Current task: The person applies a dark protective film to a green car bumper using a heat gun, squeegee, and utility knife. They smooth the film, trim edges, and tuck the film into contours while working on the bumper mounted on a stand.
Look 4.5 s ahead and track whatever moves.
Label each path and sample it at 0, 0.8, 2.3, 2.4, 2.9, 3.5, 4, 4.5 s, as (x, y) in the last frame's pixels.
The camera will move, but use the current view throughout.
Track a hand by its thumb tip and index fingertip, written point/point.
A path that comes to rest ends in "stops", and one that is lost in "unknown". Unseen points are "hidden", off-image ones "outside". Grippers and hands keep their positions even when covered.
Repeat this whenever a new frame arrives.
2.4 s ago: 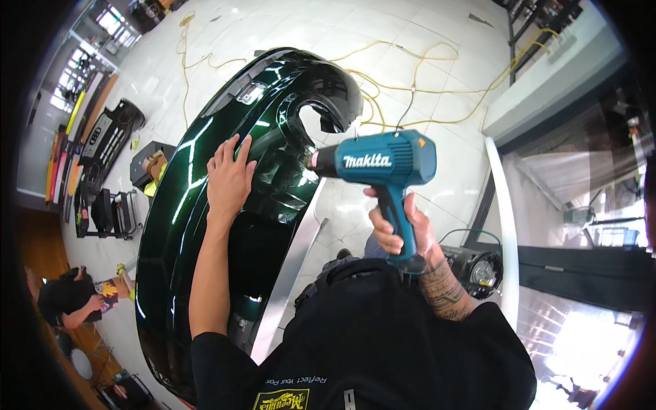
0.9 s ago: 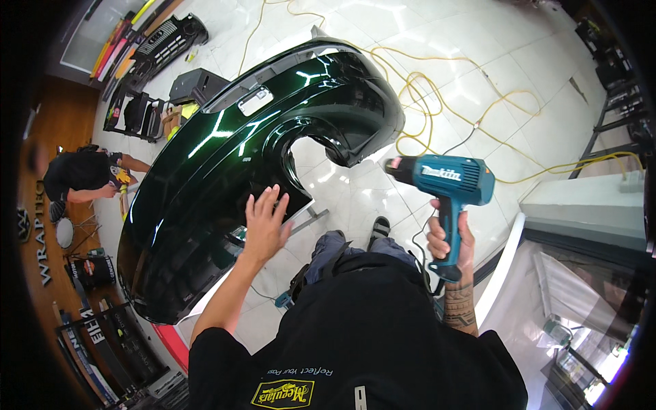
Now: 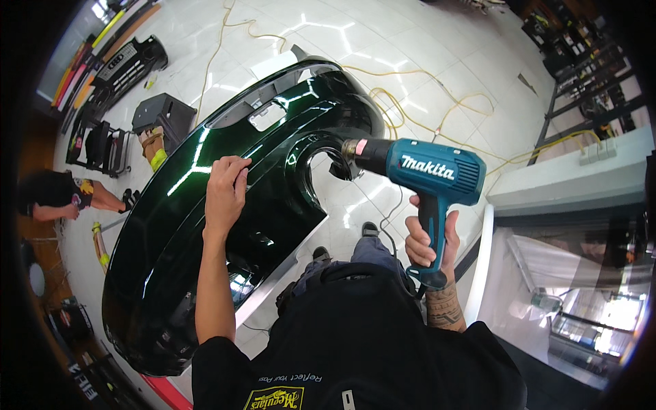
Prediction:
teal Makita heat gun: (430, 172) (402, 202) (345, 190) stops
left hand: (243, 171)/(247, 161) (304, 264)/(298, 264) (398, 290)/(388, 293) (393, 274)/(385, 278) (356, 180)/(355, 175) (302, 168)/(295, 163) (297, 176)/(294, 177) (293, 190)/(287, 183)
right hand: (460, 209)/(413, 196) (439, 184)/(434, 176) (393, 181)/(383, 180) (400, 191)/(391, 190) (435, 188)/(432, 190) (309, 125)/(291, 106) (283, 150)/(259, 138) (287, 165)/(259, 159)

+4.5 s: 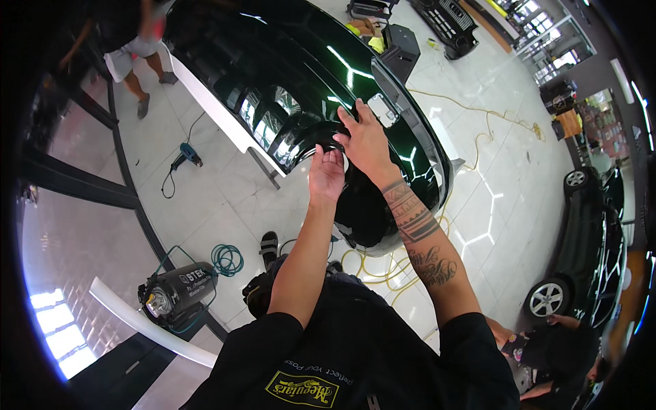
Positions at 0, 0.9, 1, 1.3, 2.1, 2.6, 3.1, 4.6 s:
left hand: (315, 146)/(323, 142) (314, 154)/(320, 155) (312, 154)/(318, 154) (309, 151)/(320, 154) (323, 165)/(319, 167) (324, 163)/(319, 166) (323, 163)/(320, 162) (319, 165)/(323, 161)
right hand: (338, 135)/(344, 107) (334, 124)/(336, 91) (334, 123)/(337, 89) (330, 124)/(335, 86) (338, 137)/(312, 76) (330, 133)/(295, 76) (317, 122)/(304, 76) (324, 141)/(366, 117)

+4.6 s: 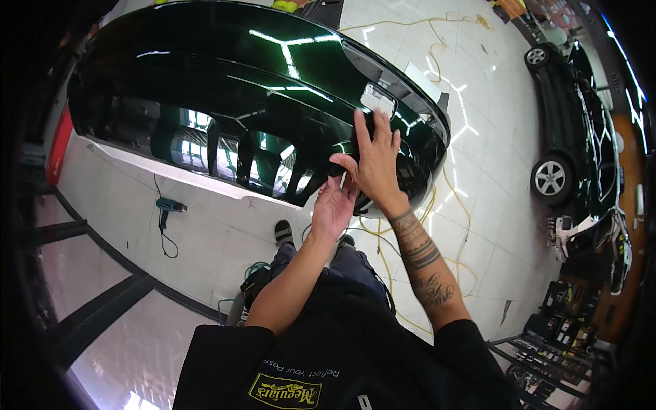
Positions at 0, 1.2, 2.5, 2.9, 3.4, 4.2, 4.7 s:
red squeegee with blue felt edge: hidden hidden hidden hidden (312, 324) (366, 168) (361, 164)
left hand: (329, 179)/(331, 173) (314, 185)/(315, 175) (314, 309)/(307, 302) (314, 316)/(308, 309) (302, 325)/(302, 321) (289, 192)/(291, 188) (289, 189)/(288, 188)
right hand: (330, 160)/(361, 113) (313, 140)/(302, 88) (307, 165)/(312, 99) (314, 158)/(315, 102) (344, 248)/(329, 228) (356, 161)/(363, 155) (347, 161)/(353, 157)

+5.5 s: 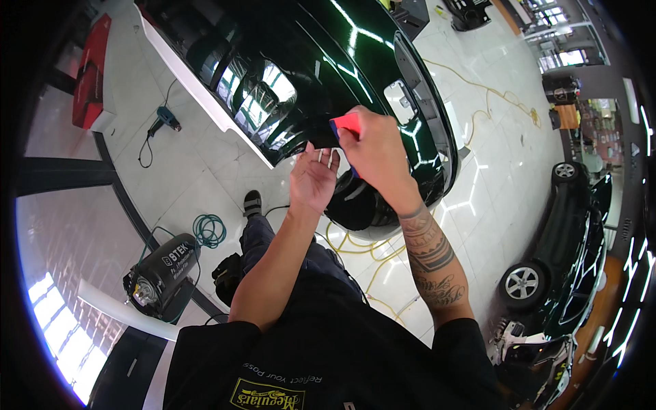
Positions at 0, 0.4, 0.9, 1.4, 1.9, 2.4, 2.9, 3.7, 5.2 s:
red squeegee with blue felt edge: (345, 128) (282, 132) (287, 137) (282, 132) (312, 134) (329, 119) (328, 121) (325, 124) (163, 238)
left hand: (304, 146)/(313, 140) (304, 157)/(306, 138) (296, 149)/(294, 142) (295, 146)/(294, 135) (294, 157)/(292, 149) (297, 148)/(296, 143) (295, 146)/(294, 142) (294, 150)/(292, 149) (190, 214)/(179, 229)
right hand: (344, 130)/(351, 126) (292, 136)/(298, 128) (296, 141)/(296, 131) (289, 137)/(290, 129) (289, 128)/(295, 118) (305, 114)/(312, 104) (306, 109)/(314, 100) (305, 112)/(314, 101) (339, 185)/(333, 175)

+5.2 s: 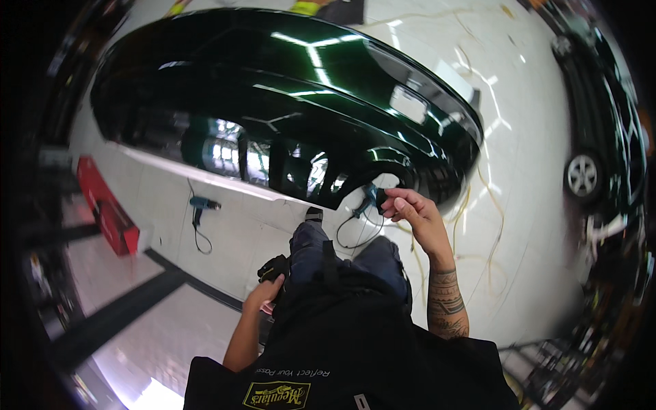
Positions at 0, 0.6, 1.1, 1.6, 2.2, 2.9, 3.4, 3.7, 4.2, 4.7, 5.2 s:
small white syringe: hidden hidden outside (278, 282) (315, 257) (321, 219) (323, 221) (324, 223) (325, 215) (324, 208) (325, 207)
orange needle cap: hidden hidden outside (256, 261) hidden hidden hidden hidden hidden hidden hidden
right hand: (398, 202)/(388, 194) (385, 304)/(381, 296) (301, 378)/(333, 365) (267, 271)/(265, 266) (318, 251)/(317, 245) (325, 217)/(324, 213) (327, 219)/(327, 215) (327, 220)/(327, 217) (328, 210)/(331, 206) (326, 202)/(330, 198) (328, 201)/(331, 198)

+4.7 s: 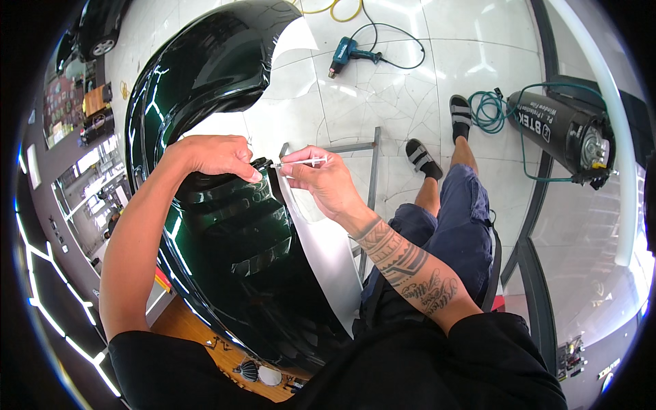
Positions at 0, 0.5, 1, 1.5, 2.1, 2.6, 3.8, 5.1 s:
small white syringe: (302, 162) (301, 161) (300, 160) (301, 158) (301, 158) (301, 156) (367, 146) (460, 102)
left hand: (258, 181)/(223, 165) (258, 180)/(224, 167) (257, 180)/(225, 168) (259, 178)/(225, 168) (262, 176)/(228, 170) (265, 171)/(229, 171) (272, 170)/(253, 159) (378, 348)/(387, 322)
right hand: (288, 168)/(286, 162) (286, 167)/(285, 161) (286, 164)/(286, 162) (286, 161)/(286, 160) (285, 162)/(286, 159) (287, 160)/(288, 159) (356, 145)/(355, 144) (462, 97)/(460, 97)

